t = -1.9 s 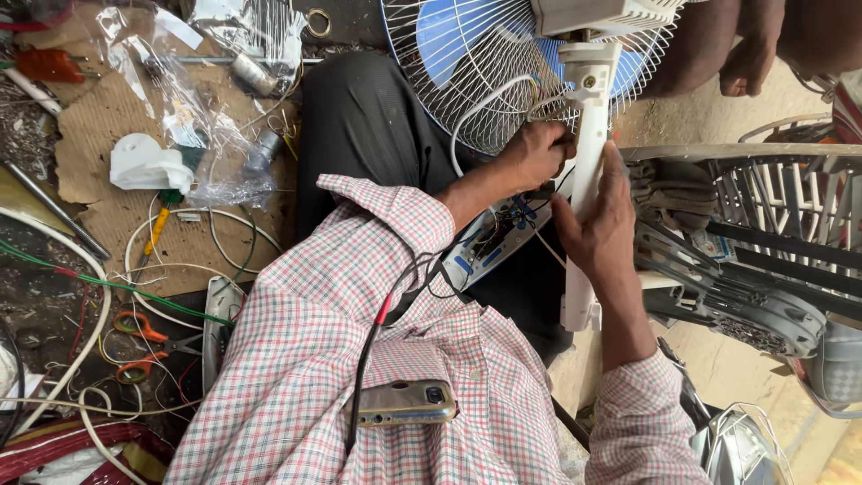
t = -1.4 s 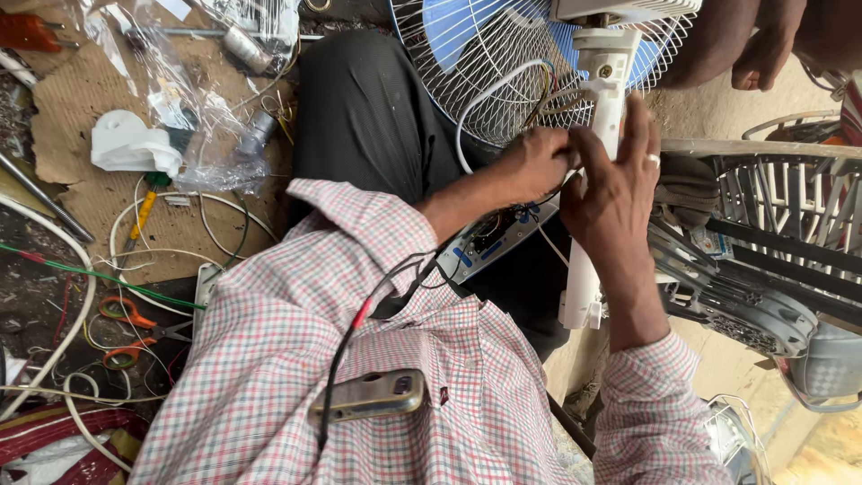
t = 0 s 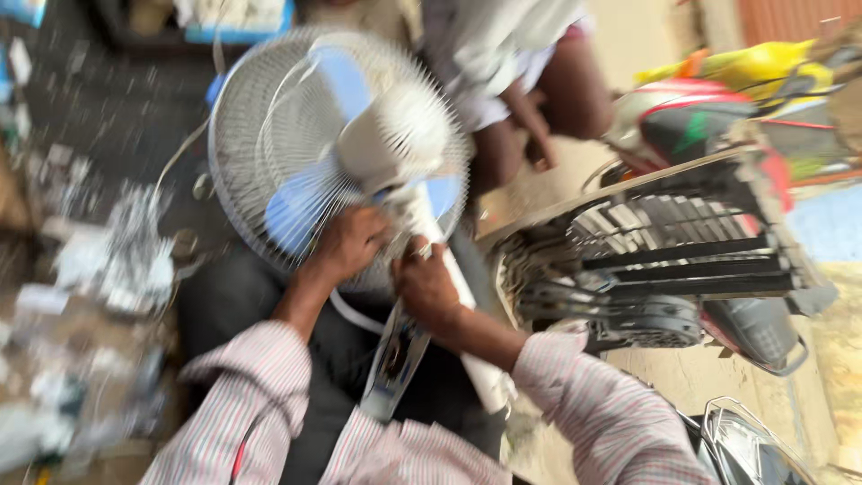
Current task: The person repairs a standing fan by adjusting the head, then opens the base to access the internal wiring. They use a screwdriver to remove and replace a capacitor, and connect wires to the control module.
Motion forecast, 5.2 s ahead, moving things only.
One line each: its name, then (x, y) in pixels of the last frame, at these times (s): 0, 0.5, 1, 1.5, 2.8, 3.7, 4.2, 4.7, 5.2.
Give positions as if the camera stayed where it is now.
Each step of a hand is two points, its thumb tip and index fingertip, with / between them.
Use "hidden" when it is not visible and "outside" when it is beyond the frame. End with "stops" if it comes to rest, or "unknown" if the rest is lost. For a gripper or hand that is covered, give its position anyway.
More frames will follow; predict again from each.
white fan with blue blades: (384, 175) (371, 158) (375, 171) (368, 168) (375, 188) (384, 201) stops
left hand: (400, 228)/(395, 221) (385, 207)/(387, 203) (382, 217)/(390, 214) (391, 231)/(389, 224) (400, 244)/(396, 220) (402, 243)/(399, 248) (403, 254)/(404, 255) (399, 251)/(405, 239) (398, 252)/(394, 250)
right hand: (403, 284)/(404, 261) (381, 257)/(386, 248) (377, 278)/(385, 272) (369, 275)/(381, 272) (382, 305)/(384, 295) (405, 306)/(397, 289) (402, 303)/(394, 288) (407, 304)/(408, 283) (396, 299)/(399, 289)

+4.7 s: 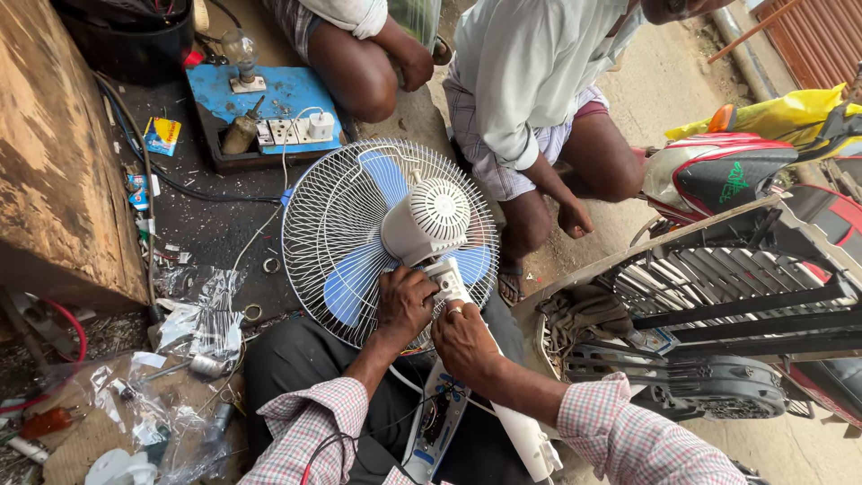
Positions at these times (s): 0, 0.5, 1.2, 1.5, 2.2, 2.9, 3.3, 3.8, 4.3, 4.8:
white fan with blue blades: (422, 247) (423, 250) (430, 257) stops
left hand: (437, 292)/(442, 281) (437, 293)/(433, 292) (449, 301)/(451, 298) (444, 310)/(447, 306) (451, 309)/(456, 301) (451, 311)/(450, 305) (452, 319)/(451, 301) (448, 314)/(448, 303) (449, 318)/(446, 303) (443, 301)/(445, 296)
right hand: (448, 344)/(448, 325) (436, 338)/(440, 329) (455, 352)/(449, 334) (471, 364)/(460, 348) (465, 363)/(470, 355) (448, 358)/(460, 348) (446, 360)/(450, 347) (443, 365)/(450, 352) (437, 364)/(440, 352) (433, 371)/(440, 360)

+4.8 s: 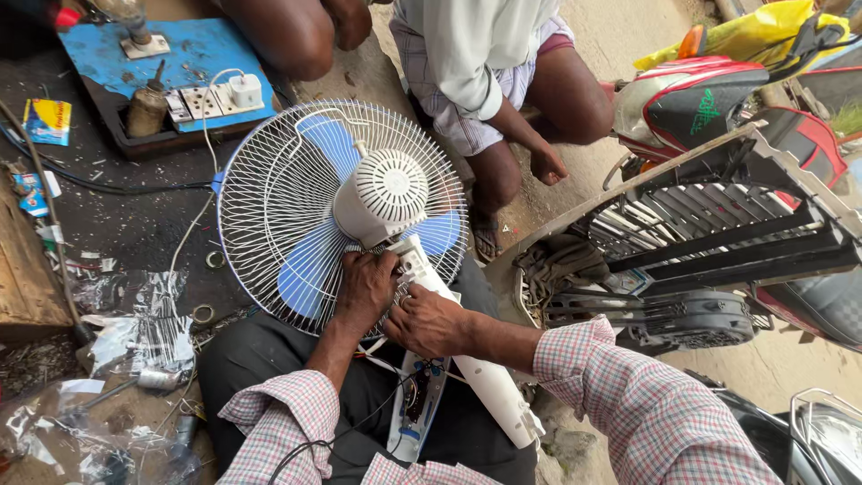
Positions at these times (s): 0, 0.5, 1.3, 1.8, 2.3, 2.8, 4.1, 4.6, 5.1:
left hand: (398, 264)/(399, 258) (397, 261)/(395, 258) (385, 397)/(388, 408) (236, 471)/(226, 475) (350, 426)/(346, 405) (390, 411)/(383, 411) (396, 426)/(391, 431) (404, 412)/(399, 416) (363, 411)/(359, 422)
right hand: (396, 337)/(403, 325) (403, 348)/(413, 337) (399, 388)/(397, 372) (386, 385)/(379, 380) (393, 397)/(383, 394) (400, 399)/(391, 395) (435, 414)/(432, 432) (431, 434)/(430, 446) (462, 434)/(466, 444)

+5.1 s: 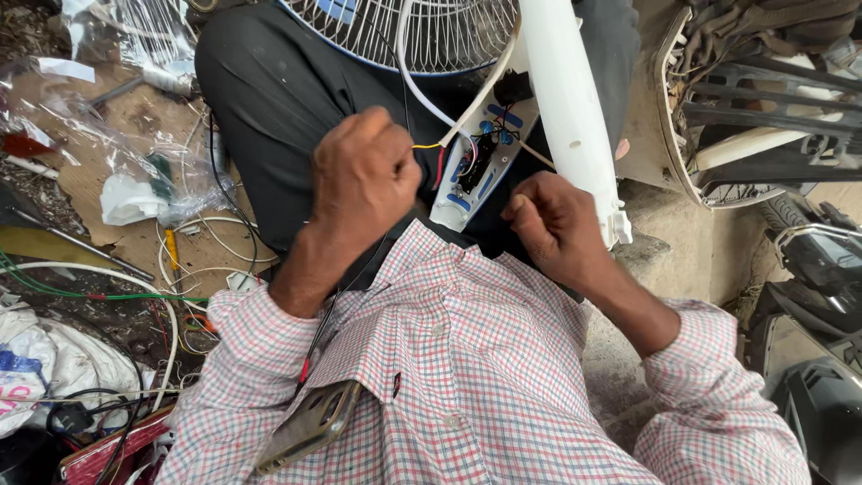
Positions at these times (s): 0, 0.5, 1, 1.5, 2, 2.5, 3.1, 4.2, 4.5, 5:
white fan with blue blades: (478, 13) outside outside outside outside stops
white and blue switch panel cover: (485, 152) (485, 152) (506, 135) (492, 142) (486, 130) (486, 130) (478, 138) (475, 133) (477, 132) (507, 124)
white cable with multicoloured wire ends: (404, 74) (404, 74) (410, 64) (404, 69) (345, 180) (299, 167) (333, 225) stops
left hand: (401, 150)/(394, 161) (417, 228)/(416, 213) (488, 129)/(485, 112) (474, 124)/(464, 128) (358, 185)/(342, 183) (249, 185)/(239, 165) (420, 146)/(409, 92) (458, 106)/(452, 100) (470, 110)/(471, 100) (495, 95)/(492, 96)
right hand: (519, 202)/(520, 213) (570, 170)/(605, 96) (577, 173)/(614, 97) (571, 166)/(618, 80) (467, 210)/(468, 174) (459, 210)/(503, 151) (471, 176)/(489, 143) (451, 189)/(454, 169) (457, 189)/(448, 158) (516, 183)/(504, 172)

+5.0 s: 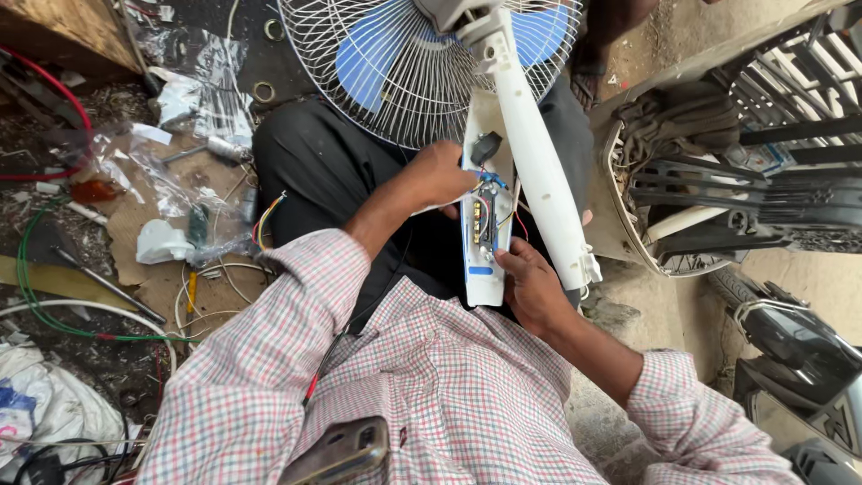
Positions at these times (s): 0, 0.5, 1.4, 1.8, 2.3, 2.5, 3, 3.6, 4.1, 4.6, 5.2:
white and blue switch panel cover: (486, 202) (477, 231) (479, 229) (479, 230) (479, 230) (479, 230) (462, 243) stops
green and yellow screwdriver: (194, 276) (194, 276) (194, 276) (180, 274) (156, 345) (64, 379) (137, 329) (394, 238) (462, 283) (467, 286) (470, 290)
left hand: (476, 180)/(473, 181) (463, 229)/(465, 221) outside (185, 291)/(176, 280) (134, 377)/(139, 356) (56, 426)/(60, 396) (199, 325)/(189, 309) (442, 264)/(444, 250) (493, 297)/(490, 279) (493, 299)/(490, 281) (496, 301)/(494, 284)
right hand: (496, 252)/(485, 244) (531, 318)/(528, 298) (503, 293)/(509, 272) (529, 325)/(551, 281) (546, 292)/(557, 275) (543, 284)/(549, 269) (523, 319)/(535, 293) (515, 314)/(520, 296) (482, 353)/(508, 289) stops

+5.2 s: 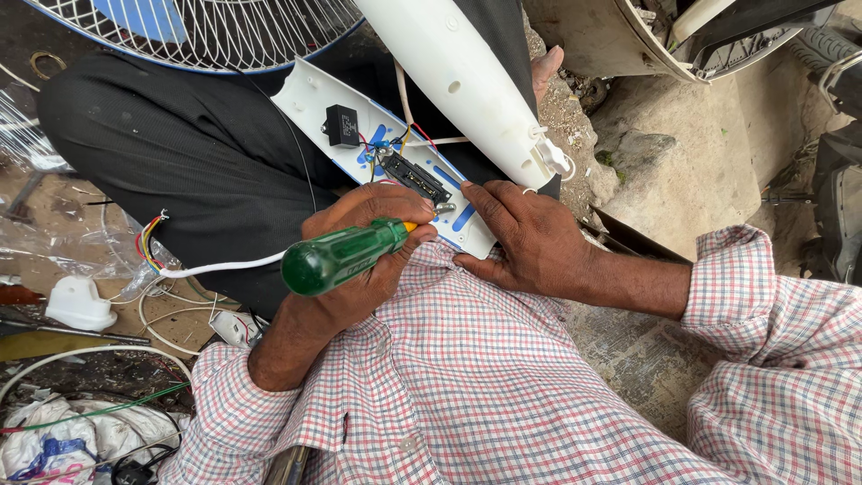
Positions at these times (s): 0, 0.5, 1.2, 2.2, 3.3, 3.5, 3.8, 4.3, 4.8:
white and blue switch panel cover: (391, 159) (391, 161) (391, 161) (400, 129) (399, 162) (390, 152) (393, 158) (391, 162) (393, 167)
green and yellow screwdriver: (393, 233) (422, 238) hidden (337, 217) (323, 303) (314, 288) (319, 278) (327, 256) (351, 248)
left hand: (434, 233)/(424, 213) (443, 236)/(437, 220) (447, 266)/(445, 240) (321, 228)/(203, 139) (312, 347)/(312, 308) (297, 335)/(296, 299) (304, 332)/(302, 300) (284, 326)/(304, 271) (301, 317)/(288, 281)
right hand: (461, 267)/(470, 184) (460, 284)/(453, 172) (323, 348)/(373, 329) (457, 171)/(467, 178) (451, 235)/(448, 169) (456, 236)/(445, 161) (460, 238)/(448, 162) (457, 241)/(446, 166) (457, 244)/(444, 177)

